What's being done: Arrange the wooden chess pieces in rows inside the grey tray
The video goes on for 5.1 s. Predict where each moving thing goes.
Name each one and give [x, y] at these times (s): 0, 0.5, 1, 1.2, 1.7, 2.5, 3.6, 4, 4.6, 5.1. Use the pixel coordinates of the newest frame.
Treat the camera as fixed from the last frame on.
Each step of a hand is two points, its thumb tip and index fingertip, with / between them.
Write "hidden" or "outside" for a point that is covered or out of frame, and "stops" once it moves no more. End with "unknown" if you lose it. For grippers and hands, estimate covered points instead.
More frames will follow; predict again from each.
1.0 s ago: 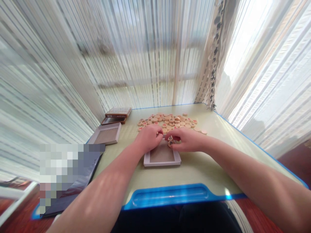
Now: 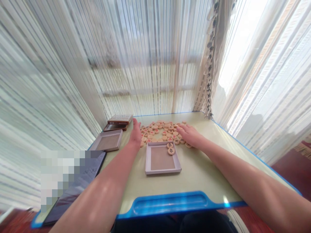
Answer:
pile of wooden chess pieces: [163, 132] [163, 132] [163, 133] [163, 132] [165, 130] [165, 132] [169, 131] stops
left hand: [134, 120]/[143, 122] [137, 119]/[147, 124] [148, 124]/[151, 126] [155, 135]/[156, 134] [162, 137]/[163, 138] [157, 136]/[159, 139] [166, 136]/[167, 140] [166, 136]/[168, 140] [167, 135]/[165, 141] [165, 134]/[165, 134]
right hand: [178, 128]/[177, 126] [181, 126]/[183, 122] [174, 132]/[173, 128] [175, 135]/[174, 135] [172, 137]/[168, 135] [169, 138]/[170, 137] [174, 136]/[174, 135] [174, 131]/[176, 136] [180, 138]/[179, 137] [178, 136]/[178, 136]

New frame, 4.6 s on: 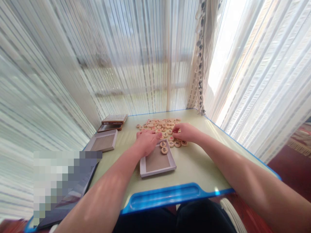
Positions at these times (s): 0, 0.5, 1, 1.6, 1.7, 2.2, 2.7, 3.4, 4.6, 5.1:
left hand: [161, 133]/[160, 139] [159, 132]/[160, 131] [154, 134]/[159, 134] [155, 136]/[161, 136] [155, 136]/[161, 136] [150, 133]/[156, 134] [137, 124]/[143, 115] [140, 137]/[138, 139] [135, 144]/[139, 140] [136, 140]/[141, 138]
right hand: [174, 135]/[173, 134] [173, 133]/[173, 133] [172, 137]/[174, 138] [172, 139]/[171, 136] [174, 137]/[170, 134] [177, 129]/[175, 127] [175, 130]/[173, 131] [174, 130]/[173, 130] [167, 134]/[164, 134] [164, 136]/[162, 137]

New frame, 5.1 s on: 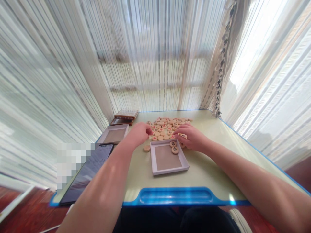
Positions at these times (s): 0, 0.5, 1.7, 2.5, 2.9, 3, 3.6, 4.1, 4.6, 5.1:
left hand: [147, 136]/[152, 135] [145, 140]/[149, 139] [150, 145]/[149, 142] [151, 144]/[150, 142] [151, 144]/[150, 142] [151, 143]/[150, 142] [152, 139]/[150, 141] [150, 133]/[148, 137] [148, 128]/[147, 130] [153, 124]/[153, 125]
right hand: [176, 136]/[173, 136] [177, 137]/[175, 137] [191, 133]/[189, 132] [194, 128]/[190, 127] [191, 128]/[189, 129] [191, 128]/[187, 129] [188, 130]/[185, 131] [177, 136]/[175, 138] [175, 140]/[173, 142] [173, 142]/[173, 143]

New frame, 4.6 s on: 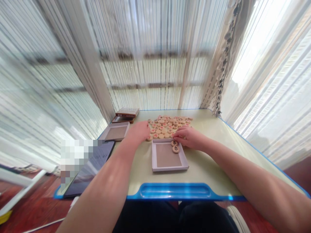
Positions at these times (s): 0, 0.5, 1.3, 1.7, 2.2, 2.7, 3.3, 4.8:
left hand: [149, 126]/[148, 128] [153, 122]/[153, 123] [151, 122]/[153, 121] [169, 132]/[171, 132] [168, 130]/[170, 130] [167, 130]/[170, 130] [167, 130]/[169, 130] [176, 135]/[179, 126]
right hand: [175, 138]/[173, 140] [173, 139]/[173, 141] [176, 140]/[172, 141] [177, 142]/[174, 143] [177, 144]/[174, 146] [179, 142]/[173, 140] [177, 147]/[174, 148] [176, 129]/[175, 131]

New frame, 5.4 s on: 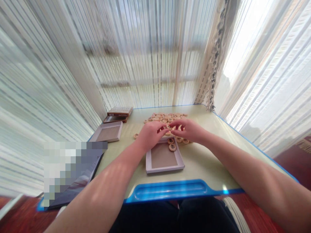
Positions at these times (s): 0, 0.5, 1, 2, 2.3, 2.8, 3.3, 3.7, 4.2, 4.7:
round wooden chess piece: [168, 127] [170, 128] [172, 140] stops
left hand: [169, 130]/[169, 128] [169, 132]/[170, 129] [167, 140]/[165, 136] [169, 142]/[166, 138] [169, 141]/[166, 138] [151, 125]/[156, 125] [148, 129]/[154, 128] [150, 131]/[158, 126] [149, 129]/[154, 122] [154, 131]/[160, 134]
right hand: [172, 131]/[169, 127] [173, 131]/[169, 126] [175, 141]/[171, 137] [175, 142]/[170, 141] [176, 143]/[171, 141] [178, 134]/[173, 134] [170, 132]/[162, 133] [173, 131]/[169, 134] [177, 132]/[168, 135] [177, 133]/[166, 135]

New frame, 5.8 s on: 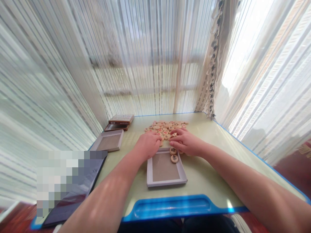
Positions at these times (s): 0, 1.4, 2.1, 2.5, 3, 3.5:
left hand: [159, 139]/[162, 142] [163, 143]/[168, 141] [163, 142]/[170, 140] [158, 141]/[162, 137] [160, 143]/[158, 139] [161, 138]/[161, 138]
right hand: [171, 143]/[169, 145] [180, 132]/[174, 127] [183, 129]/[178, 126] [184, 128]/[179, 128] [180, 131]/[175, 129] [176, 132]/[172, 127]

